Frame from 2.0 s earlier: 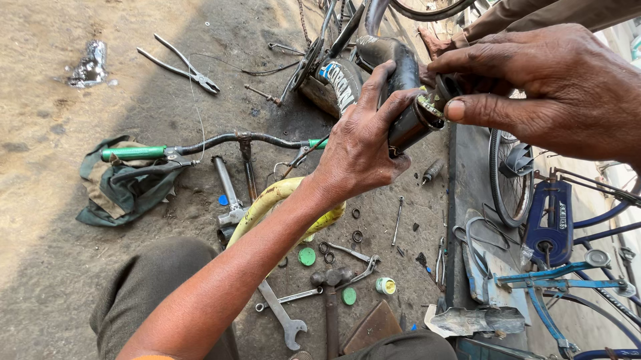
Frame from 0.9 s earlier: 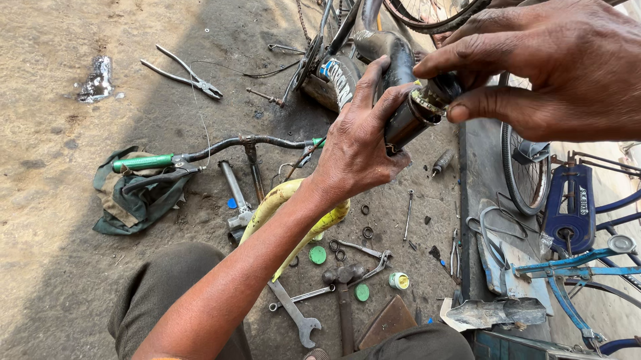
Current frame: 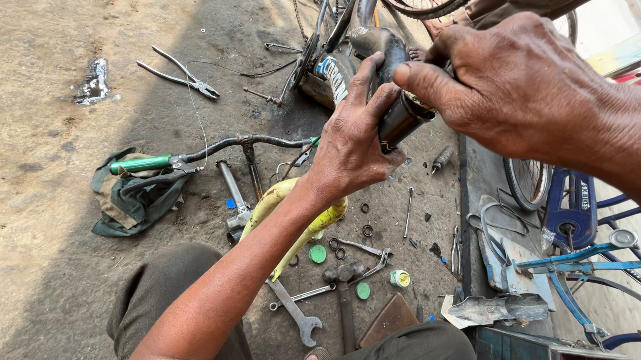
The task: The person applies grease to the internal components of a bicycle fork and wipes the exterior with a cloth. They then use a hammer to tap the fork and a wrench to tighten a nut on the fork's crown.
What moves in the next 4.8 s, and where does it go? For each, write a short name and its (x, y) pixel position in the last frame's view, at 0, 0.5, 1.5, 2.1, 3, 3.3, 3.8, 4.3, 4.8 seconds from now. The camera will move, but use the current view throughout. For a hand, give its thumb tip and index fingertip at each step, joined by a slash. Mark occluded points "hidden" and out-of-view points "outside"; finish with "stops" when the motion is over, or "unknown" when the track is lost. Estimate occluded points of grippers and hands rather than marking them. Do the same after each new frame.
right hand: (429, 94)/(408, 63) (441, 89)/(462, 73) (424, 105)/(441, 75) (416, 126)/(389, 64) (427, 113)/(403, 51) (444, 92)/(459, 70) (438, 90)/(447, 67) (430, 89)/(445, 73) (437, 91)/(457, 73)

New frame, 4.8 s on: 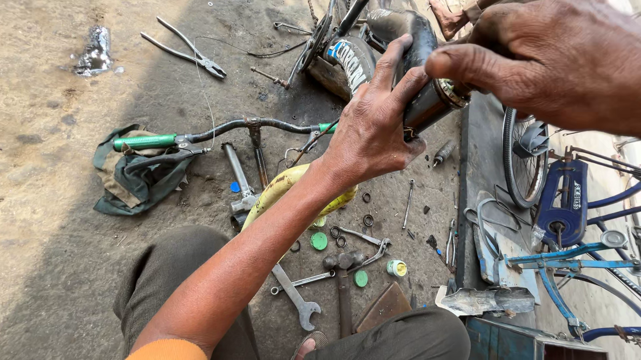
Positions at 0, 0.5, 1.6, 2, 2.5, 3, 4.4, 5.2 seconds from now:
black threaded headset nut: hidden (464, 60) hidden hidden hidden hidden (506, 52) hidden
black bicycle frame with yellow fork: (406, 92) (405, 91) (402, 90) (418, 96) (433, 110) (416, 91) (396, 95) (399, 94)
left hand: (417, 141)/(436, 61) (417, 141)/(437, 61) (413, 129)/(430, 61) (430, 121)/(442, 65) (429, 124)/(434, 89) (423, 138)/(440, 66) (408, 144)/(425, 66) (411, 148)/(432, 69)
right hand: (465, 83)/(484, 66) (461, 90)/(455, 52) unknown

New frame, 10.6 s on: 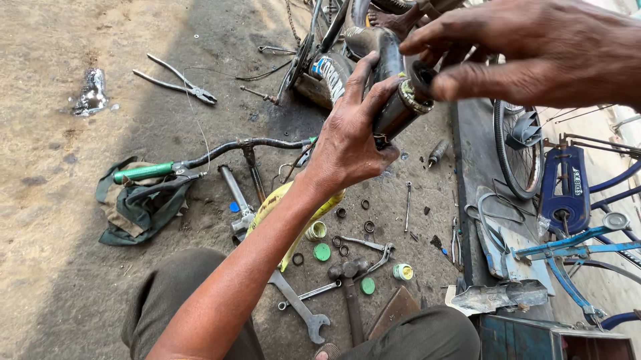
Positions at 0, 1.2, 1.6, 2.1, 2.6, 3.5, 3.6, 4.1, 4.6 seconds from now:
black threaded headset nut: hidden hidden hidden hidden hidden (440, 78) (461, 82) (468, 87) (434, 77)
black bicycle frame with yellow fork: (378, 100) (376, 103) (377, 103) (377, 101) (366, 105) (365, 107) (364, 105) (357, 104) (360, 98)
left hand: (393, 151)/(404, 75) (392, 151)/(400, 75) (394, 155)/(402, 75) (393, 151)/(398, 76) (381, 141)/(366, 60) (374, 142)/(360, 74) (374, 138)/(360, 74) (367, 132)/(355, 102) (369, 128)/(358, 105)
right hand: (423, 100)/(407, 65) (393, 87)/(426, 58) (382, 95)/(420, 61) (392, 72)/(434, 76) (381, 78)/(429, 89) (394, 110)/(400, 82) (410, 122)/(393, 67) (411, 105)/(389, 34) (383, 75)/(390, 25)

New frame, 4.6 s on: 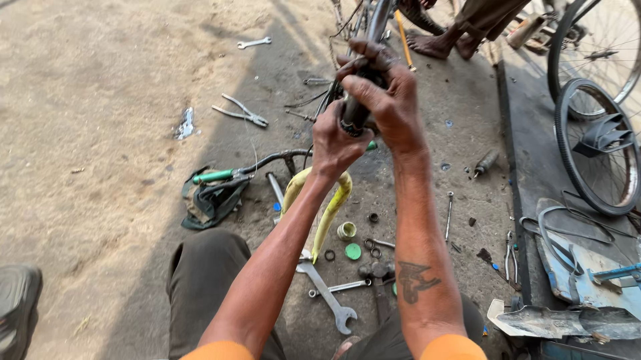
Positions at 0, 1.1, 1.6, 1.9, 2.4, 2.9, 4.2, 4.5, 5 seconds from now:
green and tan cloth rag: (212, 200) (212, 200) (214, 201) (216, 208) (349, 279) (439, 206) (368, 112) (380, 107) (357, 115)
black bicycle frame with yellow fork: (356, 105) (370, 101) (368, 104) (365, 107) (357, 107) (352, 105) (360, 123) (355, 119) (349, 120)
left hand: (366, 128)/(354, 110) (385, 135)/(355, 84) (383, 137)/(355, 85) (377, 136)/(351, 87) (375, 129)/(347, 70) (361, 129)/(346, 69) (376, 133)/(373, 112) (377, 127)/(363, 98) (364, 115)/(354, 90)
right hand: (348, 81)/(356, 47) (208, 228)/(184, 203) (209, 220)/(200, 202) (206, 236)/(204, 221) (385, 251)/(376, 237) (494, 192)/(471, 169) (368, 99)/(343, 70) (361, 97)/(356, 67) (348, 96)/(357, 72)

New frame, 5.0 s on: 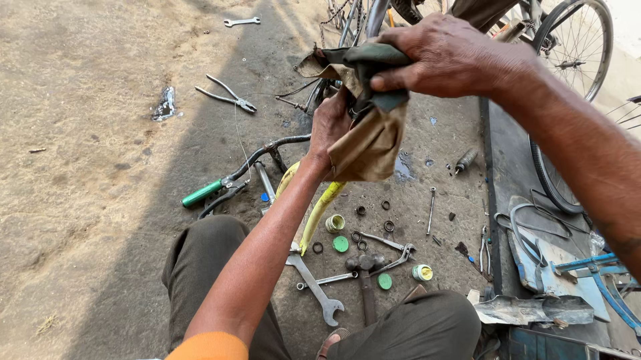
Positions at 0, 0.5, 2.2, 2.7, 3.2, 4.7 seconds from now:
green and tan cloth rag: (366, 105) (370, 94) hidden hidden (366, 112) (342, 285)
black bicycle frame with yellow fork: (351, 110) (350, 104) (334, 147) (333, 145) (334, 138) (367, 97)
left hand: (366, 106)/(358, 79) (367, 108)/(354, 72) (352, 99)/(345, 97) (355, 112)/(349, 108) (351, 106)/(350, 99) (376, 127)/(363, 57)
right hand: (364, 85)/(370, 61) (379, 80)/(393, 66) unknown

